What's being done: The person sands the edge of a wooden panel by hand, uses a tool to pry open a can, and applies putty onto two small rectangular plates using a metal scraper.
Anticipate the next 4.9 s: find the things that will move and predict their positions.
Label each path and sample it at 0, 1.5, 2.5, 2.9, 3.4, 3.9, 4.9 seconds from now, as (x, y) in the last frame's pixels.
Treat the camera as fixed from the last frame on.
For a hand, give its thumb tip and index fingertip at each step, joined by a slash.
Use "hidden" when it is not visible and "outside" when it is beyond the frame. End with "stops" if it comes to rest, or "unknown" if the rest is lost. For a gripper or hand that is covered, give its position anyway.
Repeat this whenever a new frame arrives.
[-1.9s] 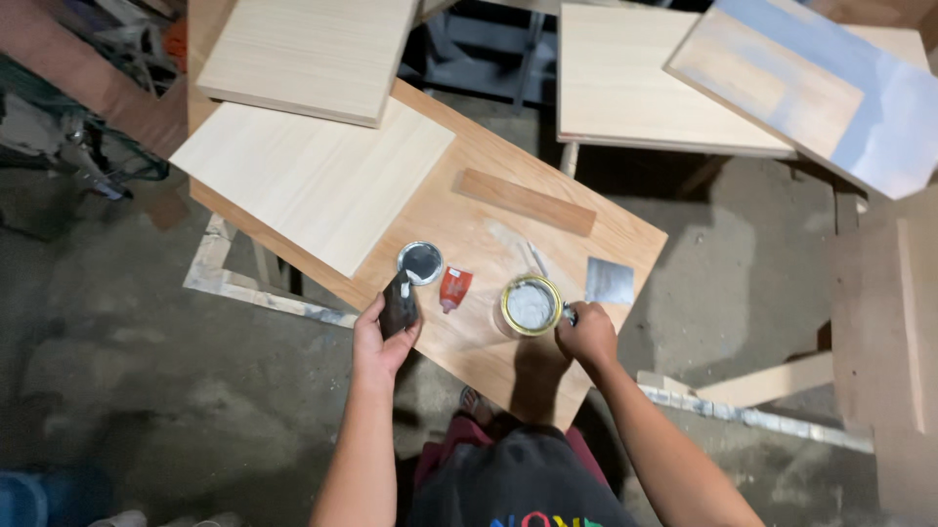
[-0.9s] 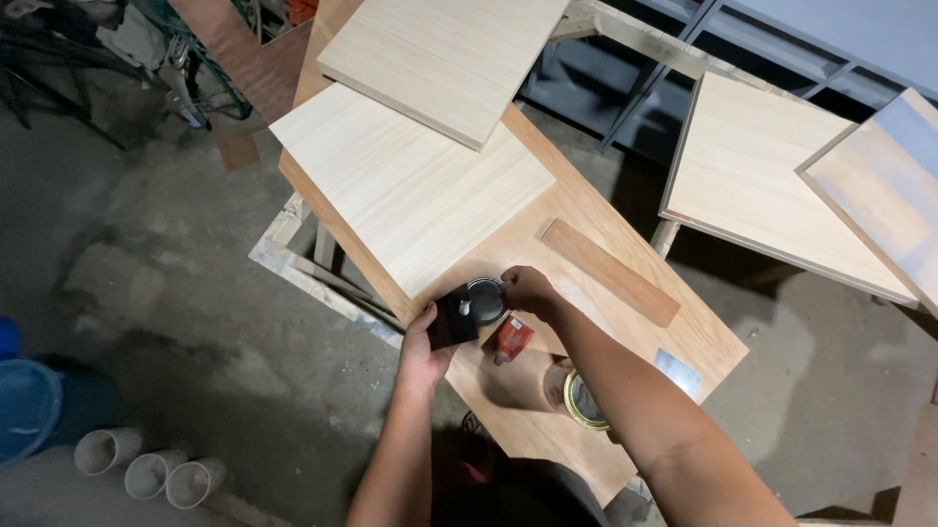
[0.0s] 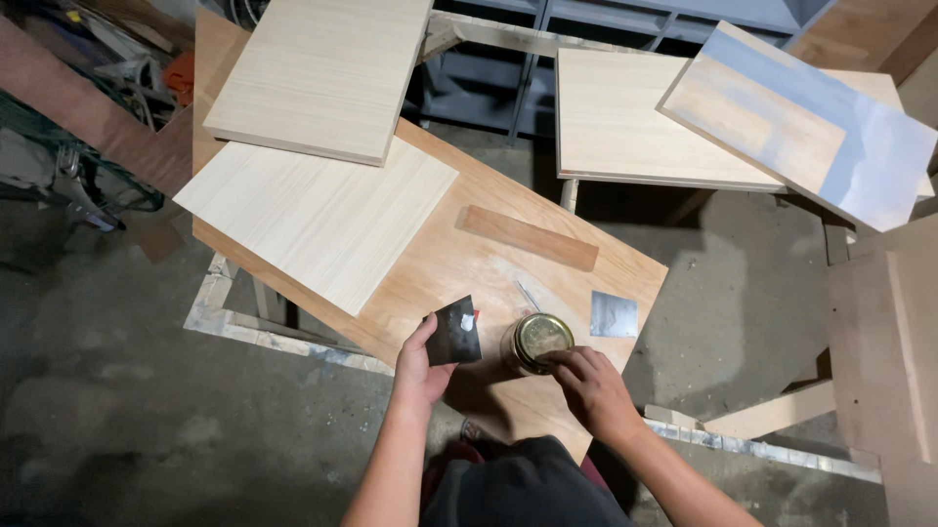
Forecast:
larger metal scraper plate: (453, 332) (392, 317) (518, 323) (535, 325) stops
red hardener tube: hidden (445, 315) (621, 370) (638, 378) (629, 380) (625, 376) (621, 381)
round metal can lid: (544, 340) (563, 355) (563, 355) (563, 355) (563, 355) hidden hidden
left hand: (435, 313)/(457, 307) (378, 311)/(378, 314) (509, 308)/(511, 310) (528, 309)/(532, 312) (526, 303)/(529, 307) (527, 301)/(527, 305) (530, 314)/(530, 323)
right hand: (556, 376)/(545, 363) (440, 323)/(475, 307) (631, 376)/(607, 358) (640, 390)/(642, 351) (629, 382)/(623, 347) (624, 373)/(616, 354) (616, 371)/(608, 361)

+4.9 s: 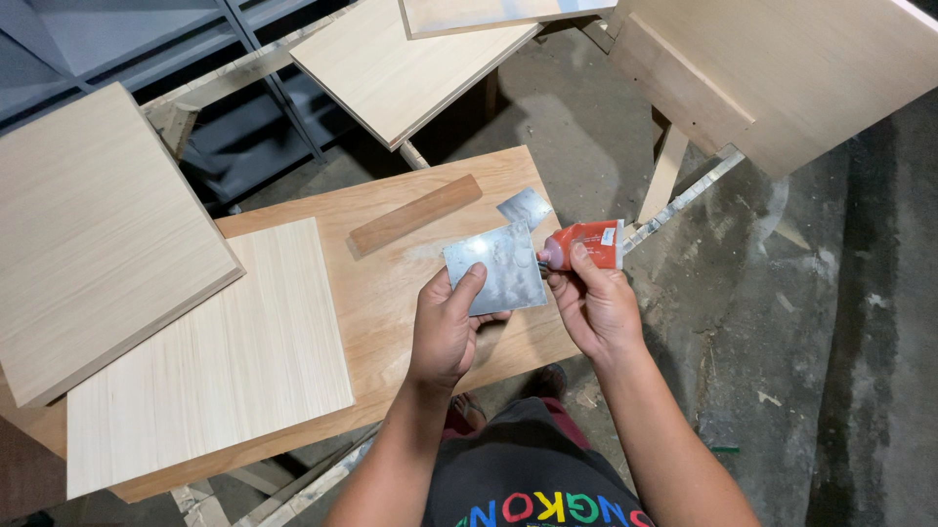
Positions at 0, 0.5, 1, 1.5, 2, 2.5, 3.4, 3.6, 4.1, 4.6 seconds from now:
red hardener tube: (583, 246) (582, 245) (574, 247) (569, 252) (573, 258) (579, 258) (572, 255) (570, 255) (569, 259) (566, 261)
left hand: (485, 265)/(490, 271) (475, 263)/(482, 273) (474, 265)/(481, 275) (474, 271)/(484, 282) (481, 278)/(489, 290) (488, 277)/(496, 286) stops
right hand: (572, 244)/(561, 242) (571, 241)/(560, 234) (558, 242)/(553, 233) (553, 245)/(549, 245) (559, 247)/(549, 260) (563, 242)/(553, 254) (567, 245)/(561, 246) (571, 247)/(570, 239) stops

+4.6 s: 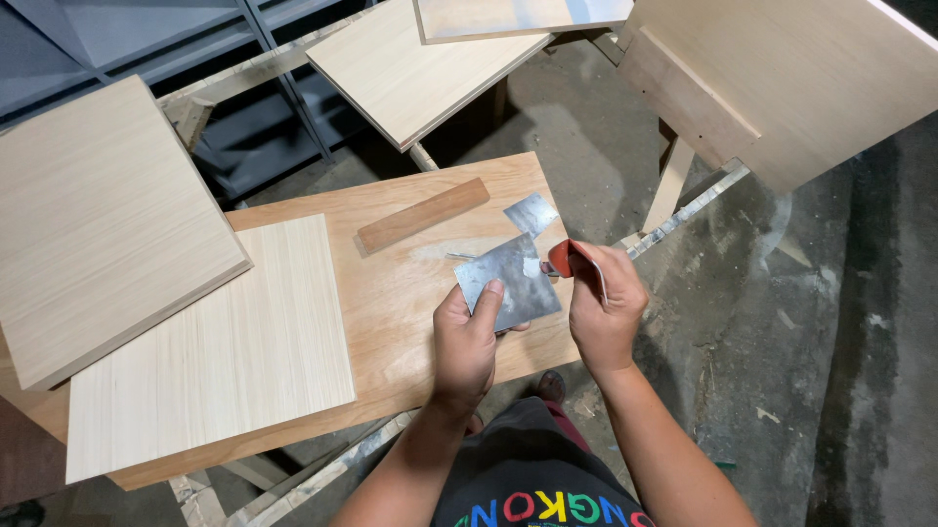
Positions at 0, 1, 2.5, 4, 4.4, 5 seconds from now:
larger metal scraper plate: (507, 283) (604, 316) (371, 387) (492, 288) (504, 283) (506, 352)
smaller metal scraper plate: (531, 215) (531, 215) (531, 215) (550, 196) (570, 199) (623, 302)
red hardener tube: (575, 261) (728, 313) (431, 337) stops
left hand: (497, 278)/(507, 286) (594, 307)/(594, 311) (356, 388)/(359, 388) (482, 291)/(474, 287) (496, 279)/(490, 280) (499, 343)/(497, 331)
right hand: (579, 254)/(573, 243) (696, 300)/(691, 304) (444, 334)/(449, 320) (560, 197)/(558, 197) (583, 208)/(582, 196) (629, 303)/(616, 267)

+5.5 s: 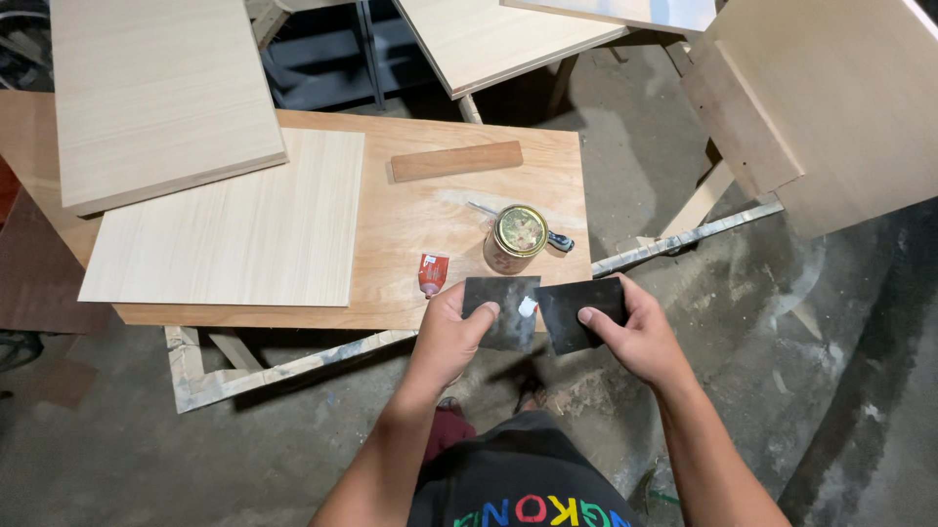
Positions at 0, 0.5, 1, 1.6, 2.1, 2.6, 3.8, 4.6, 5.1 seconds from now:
larger metal scraper plate: (500, 312) (514, 330) (507, 345) (500, 334) (507, 343) (505, 348) (516, 355) (512, 354) (512, 327)
smaller metal scraper plate: (582, 315) (585, 329) (572, 353) (566, 365) (576, 374) (574, 376) (598, 366) (575, 369) (581, 359)
left hand: (497, 301)/(504, 294) (512, 315)/(519, 310) (506, 333)/(513, 322) (502, 322)/(502, 311) (505, 330)/(504, 318) (504, 334)/(502, 322) (512, 340)/(515, 333) (510, 340)/(513, 333) (505, 317)/(503, 305)
right hand: (579, 307)/(583, 295) (583, 323)/(586, 310) (568, 347)/(569, 334) (587, 384)/(540, 371) (596, 392)/(543, 378) (604, 385)/(543, 381) (613, 366)/(601, 347) (578, 355)/(577, 349) (605, 386)/(587, 370)

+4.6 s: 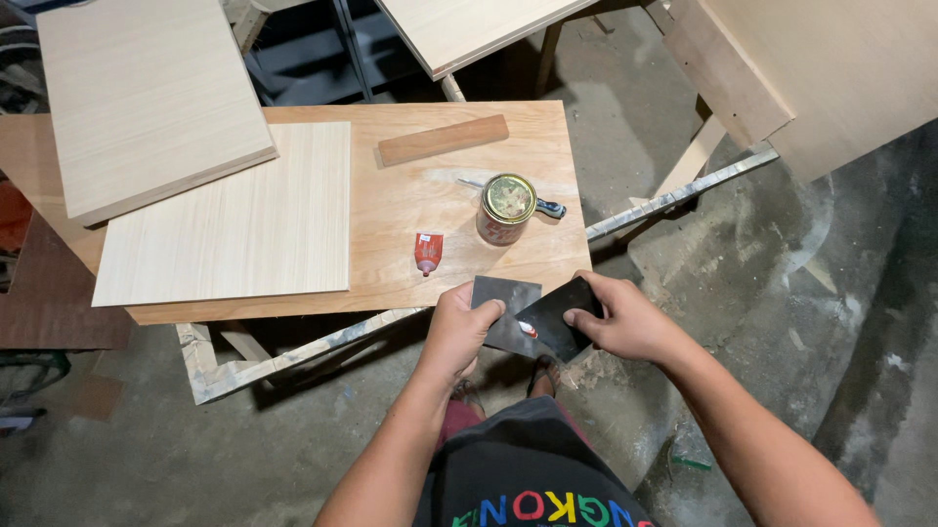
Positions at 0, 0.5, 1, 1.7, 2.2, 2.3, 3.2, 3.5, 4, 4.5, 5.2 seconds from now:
larger metal scraper plate: (506, 315) (502, 287) (522, 288) (503, 300) (509, 318) (510, 318) (497, 316) stops
smaller metal scraper plate: (563, 318) (564, 302) (571, 288) (626, 279) (599, 300) (598, 307) (562, 313) stops
left hand: (503, 302)/(505, 295) (494, 278)/(491, 267) (518, 275)/(514, 256) (493, 288)/(494, 272) (509, 303)/(506, 295) (509, 305)/(508, 297) (495, 302)/(493, 294) (499, 306)/(499, 296) (501, 309)/(500, 296) (497, 307)/(496, 295) (495, 305)/(494, 291)
right hand: (569, 308)/(567, 302) (594, 332)/(573, 316) (588, 323)/(558, 305) (634, 280)/(639, 262) (598, 296)/(591, 272) (595, 301)/(587, 276) (583, 342)/(542, 331) (585, 342)/(544, 335) (583, 344)/(540, 337) (586, 346)/(535, 337) (593, 339)/(534, 333)

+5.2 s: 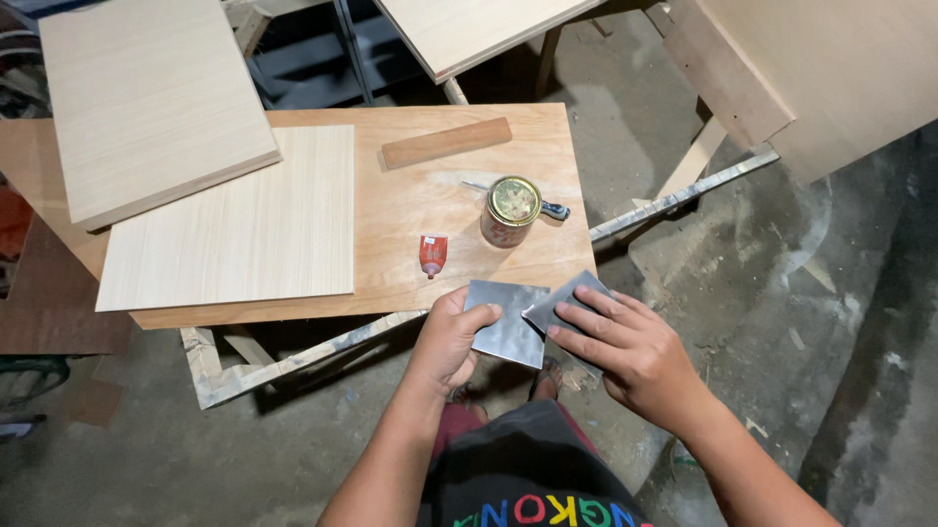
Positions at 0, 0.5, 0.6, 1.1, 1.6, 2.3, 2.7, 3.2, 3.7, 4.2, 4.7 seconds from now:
larger metal scraper plate: (506, 322) (508, 324) (505, 324) (511, 326) (510, 325) (505, 320) (508, 318) (515, 318) (510, 321) (498, 293) (530, 304)
smaller metal scraper plate: (572, 315) (568, 318) (570, 321) (574, 320) (577, 319) (571, 315) (568, 308) (597, 320) (565, 312) (549, 309) (583, 298)
left hand: (505, 308)/(504, 293) (509, 307)/(508, 296) (505, 309)/(505, 295) (508, 310)/(508, 297) (510, 309)/(510, 295) (503, 305)/(502, 291) (508, 304)/(510, 293) (506, 298)/(516, 289) (509, 303)/(521, 296) (490, 292)/(487, 267) (526, 293)/(524, 275)
right hand: (606, 340)/(547, 336) (603, 345)/(547, 342) (603, 347)/(548, 345) (608, 345)/(553, 345) (608, 343)/(556, 342) (597, 343)/(547, 339) (600, 336)/(549, 334) (606, 315)/(603, 299) (572, 306)/(572, 300) (601, 351)/(565, 327) (596, 332)/(568, 309)

